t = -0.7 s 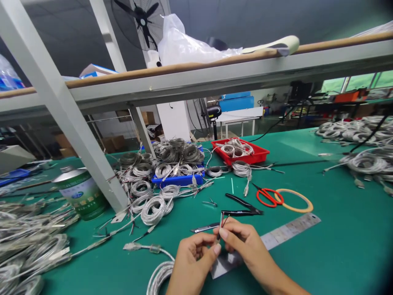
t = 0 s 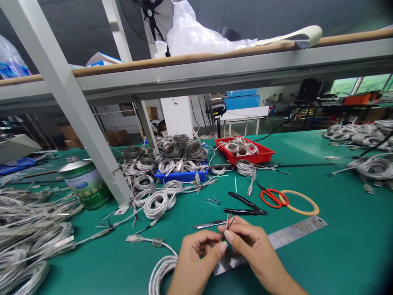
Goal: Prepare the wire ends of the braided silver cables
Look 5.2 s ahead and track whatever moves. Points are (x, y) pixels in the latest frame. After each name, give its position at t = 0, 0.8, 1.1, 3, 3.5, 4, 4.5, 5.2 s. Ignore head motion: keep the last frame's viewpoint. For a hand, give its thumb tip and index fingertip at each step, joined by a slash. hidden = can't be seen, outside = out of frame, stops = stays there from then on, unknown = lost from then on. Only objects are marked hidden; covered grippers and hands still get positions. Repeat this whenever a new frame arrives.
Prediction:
braided silver cable with exposed wire ends: (224, 235) (219, 235) (217, 232) (203, 261) (222, 236) (224, 237) (223, 237) (221, 235)
left hand: (228, 243)/(225, 240) (221, 240)/(225, 237) (217, 234)/(225, 231) (216, 231)/(222, 238) (214, 235)/(224, 241) (221, 246)/(223, 253) (219, 248)/(221, 255) (222, 239)/(228, 259)
right hand: (226, 231)/(228, 251) (224, 233)/(215, 221) (212, 243)/(201, 246) unknown

